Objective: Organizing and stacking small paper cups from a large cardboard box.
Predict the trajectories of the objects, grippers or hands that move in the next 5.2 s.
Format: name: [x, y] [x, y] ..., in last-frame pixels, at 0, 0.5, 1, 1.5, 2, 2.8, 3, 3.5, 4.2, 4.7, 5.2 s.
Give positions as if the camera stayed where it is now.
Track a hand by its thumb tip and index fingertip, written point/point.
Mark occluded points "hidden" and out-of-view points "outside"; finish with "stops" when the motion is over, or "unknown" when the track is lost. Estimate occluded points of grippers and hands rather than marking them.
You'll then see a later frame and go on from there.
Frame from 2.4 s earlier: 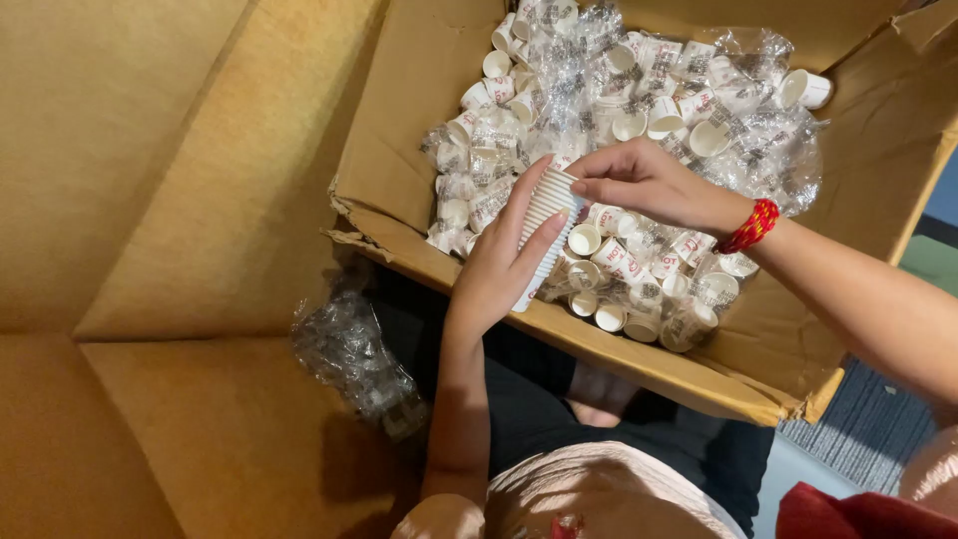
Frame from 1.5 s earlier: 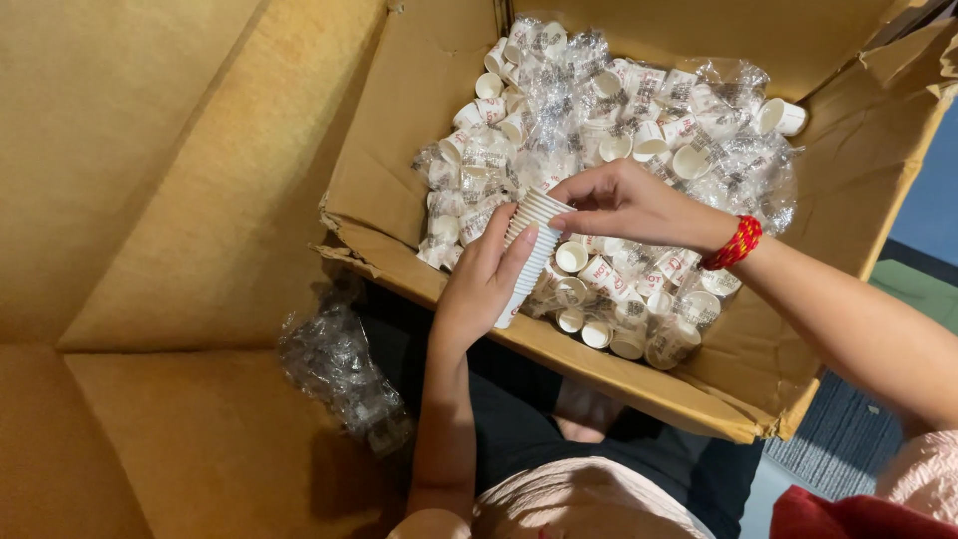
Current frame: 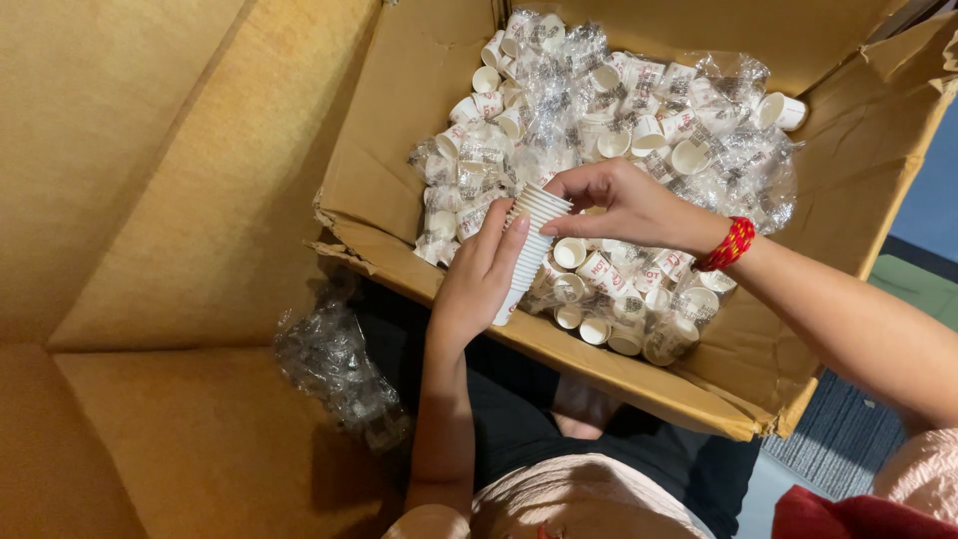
left hand: [520, 217]/[526, 209] [521, 218]/[525, 207] [518, 221]/[522, 206] [520, 237]/[520, 205] [518, 233]/[519, 206] [515, 217]/[523, 212] stops
right hand: [552, 231]/[538, 218] [549, 234]/[535, 223] [550, 236]/[536, 220] [549, 237]/[533, 220] [546, 244]/[530, 221] [541, 253]/[531, 221] [540, 251]/[530, 221] [536, 259]/[530, 223] [535, 268]/[537, 222] [532, 273]/[543, 217] [533, 279]/[542, 214]

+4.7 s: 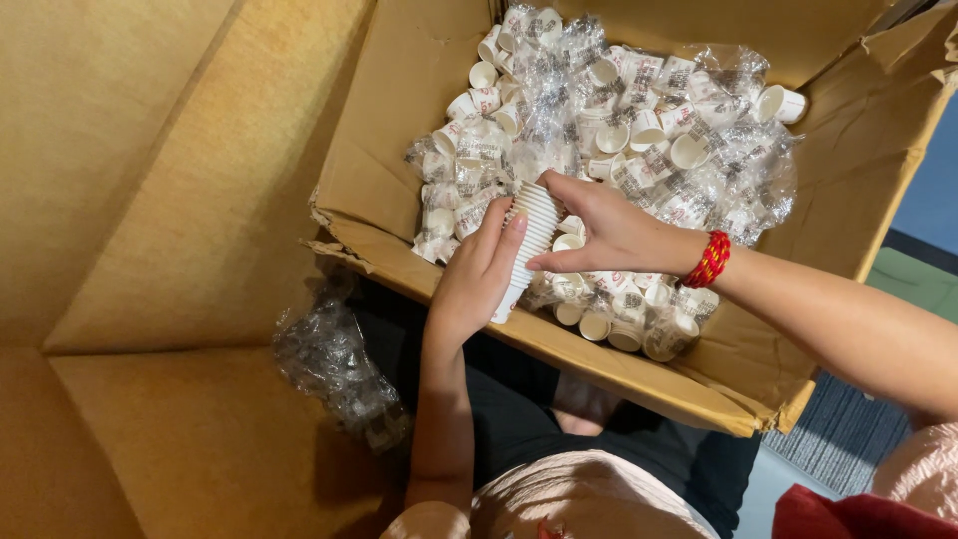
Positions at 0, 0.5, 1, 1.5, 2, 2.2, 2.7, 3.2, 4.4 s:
left hand: [517, 215]/[523, 205] [517, 217]/[520, 205] [517, 216]/[520, 205] [518, 217]/[519, 205] [540, 224]/[527, 174] [540, 216]/[526, 169] [542, 219]/[523, 168] [540, 222]/[521, 170] [542, 224]/[527, 162]
right hand: [533, 268]/[545, 211] [533, 274]/[544, 208] [534, 280]/[547, 208] [531, 287]/[539, 201] [536, 298]/[532, 192] [582, 154]/[562, 151] [605, 252]/[559, 231] [574, 211]/[560, 183] [591, 125]/[567, 132]

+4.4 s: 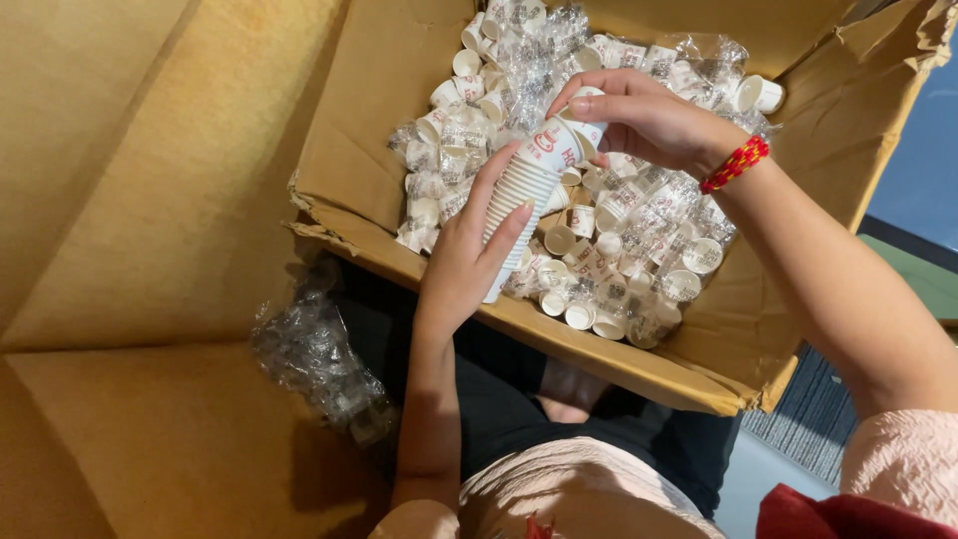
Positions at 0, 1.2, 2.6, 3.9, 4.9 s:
stack of white paper cups: [513, 222] [509, 221] [506, 213] [491, 217] [487, 244]
small paper cup with red print: [551, 145] [548, 141] [515, 154] hidden hidden
small paper cup with red print: [585, 120] [575, 99] [518, 144] hidden hidden
left hand: [528, 207]/[513, 146] [529, 211]/[504, 145] [526, 205]/[482, 135] [517, 201]/[469, 137] [480, 244]/[379, 204]
right hand: [576, 110]/[552, 119] [572, 98]/[551, 90] [541, 146]/[532, 163] [598, 241]/[610, 243] [605, 304]/[596, 294]

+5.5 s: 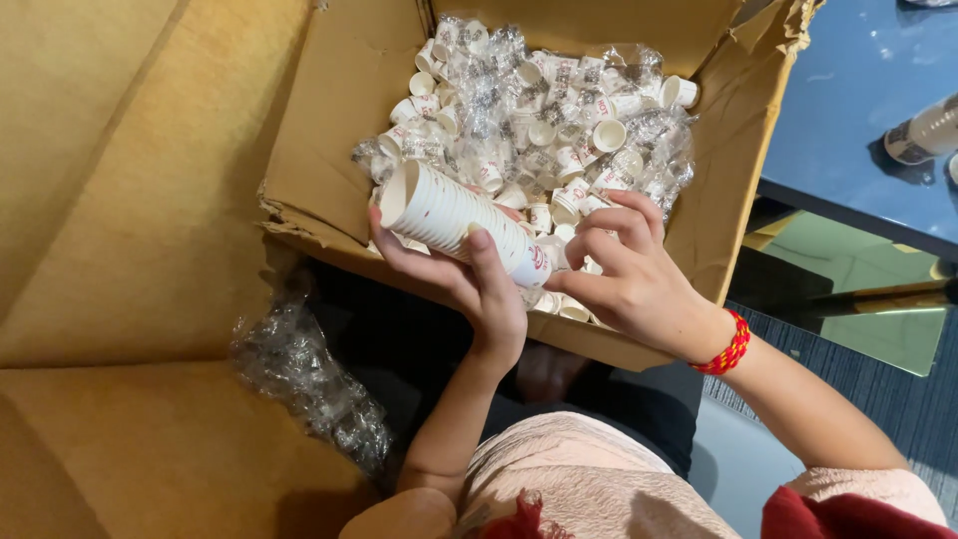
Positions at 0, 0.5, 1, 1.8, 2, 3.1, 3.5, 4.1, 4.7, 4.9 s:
stack of white paper cups: [465, 223] [477, 227] [498, 235] [556, 229] [556, 226] [570, 266] [581, 264] [603, 293] [540, 274] [534, 296]
clear printed plastic sleeve: [551, 262] [556, 267] [568, 277] [625, 280] [627, 282] [595, 323] [595, 306] [620, 304] [537, 282] [534, 296]
left hand: [475, 229]/[371, 210] [490, 234]/[397, 211] [495, 233]/[423, 204] [570, 305]/[470, 188] [577, 324]/[476, 189] [553, 337]/[547, 317] [544, 285]/[544, 280] [537, 255]/[510, 262] [551, 238]/[539, 232] [585, 256]/[569, 241]
right hand: [569, 289]/[554, 284] [579, 291]/[560, 283] [574, 274]/[572, 260] [608, 226]/[604, 217] [609, 225]/[605, 217] [611, 290]/[605, 282] [621, 250]/[625, 241] [610, 207]/[612, 203] [602, 333]/[599, 220] [575, 351]/[561, 287]

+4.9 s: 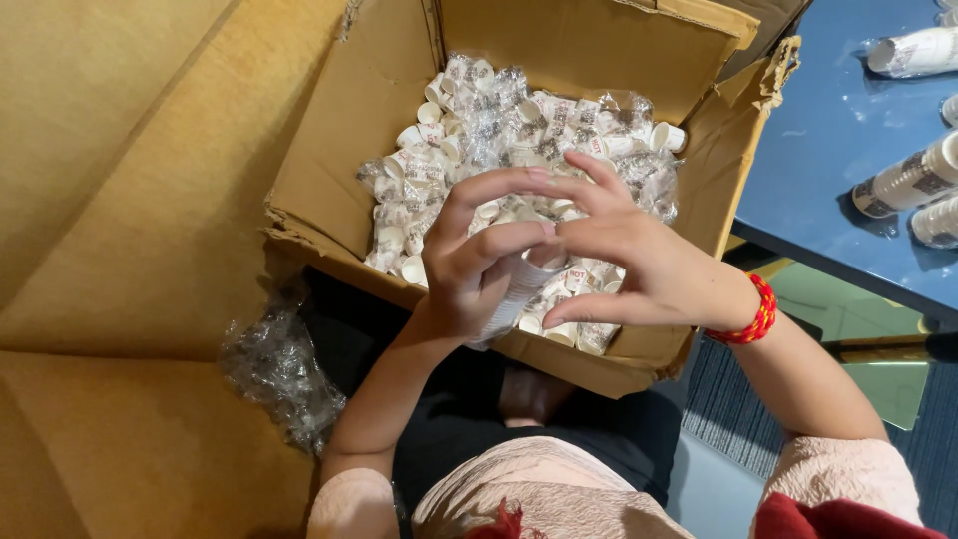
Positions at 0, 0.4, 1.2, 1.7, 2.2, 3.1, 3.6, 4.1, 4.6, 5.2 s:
stack of white paper cups: [516, 281] [525, 304] [539, 274] [552, 280] [577, 281] outside outside hidden hidden hidden
clear printed plastic sleeve: [516, 281] [525, 304] [536, 271] [552, 280] [577, 281] outside outside hidden hidden hidden
bunch of clear plastic wrappers: [452, 154] [452, 154] [452, 154] [452, 154] [452, 154] [452, 154] [452, 154] [452, 154] [444, 161] [518, 133]
left hand: [564, 247]/[548, 229] [588, 272]/[580, 238] [506, 265]/[514, 210] [498, 269]/[506, 244] [515, 293]/[510, 232] [532, 265]/[518, 228] [531, 259]/[516, 227] [481, 226]/[478, 216] [470, 298]/[466, 295] [469, 307]/[464, 299]
right hand: [552, 333]/[542, 276] [563, 315]/[556, 288] [553, 342]/[561, 262] [572, 348]/[580, 278] [603, 335]/[622, 270] outside outside [720, 149]/[722, 137] [439, 218]/[400, 214] [566, 143]/[549, 142]

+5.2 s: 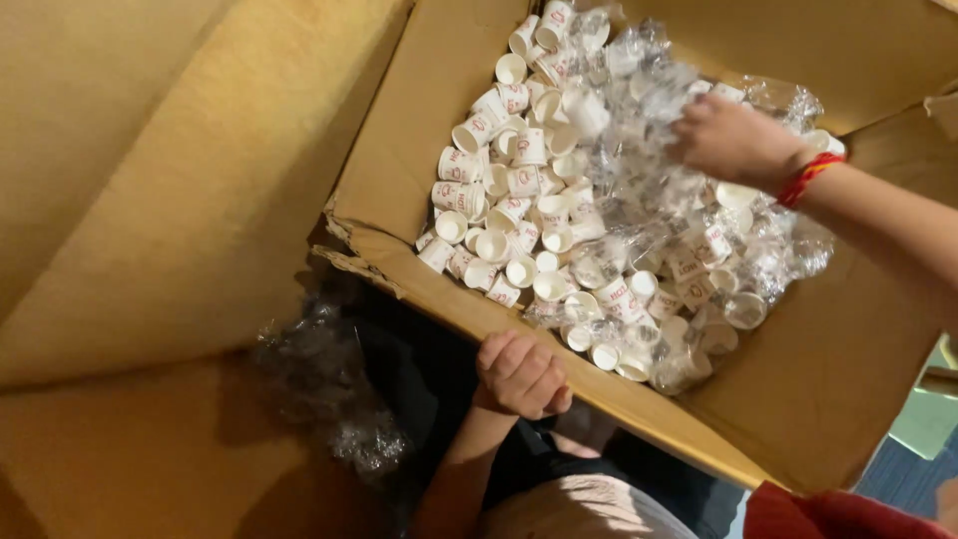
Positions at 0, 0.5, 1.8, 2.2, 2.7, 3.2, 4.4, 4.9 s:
left hand: [568, 385]/[556, 363] [556, 361]/[543, 355] [563, 375]/[550, 372] [567, 379]/[556, 366] [572, 379]/[560, 364] [572, 381]/[564, 363] [586, 386]/[575, 366] [577, 382]/[569, 360]
right hand: [698, 158]/[673, 149] [627, 235]/[598, 217] [510, 214]/[521, 212] [518, 190]/[529, 186] [531, 204]/[528, 199] [502, 199]/[497, 178] [465, 216]/[446, 190] [526, 228]/[512, 209]

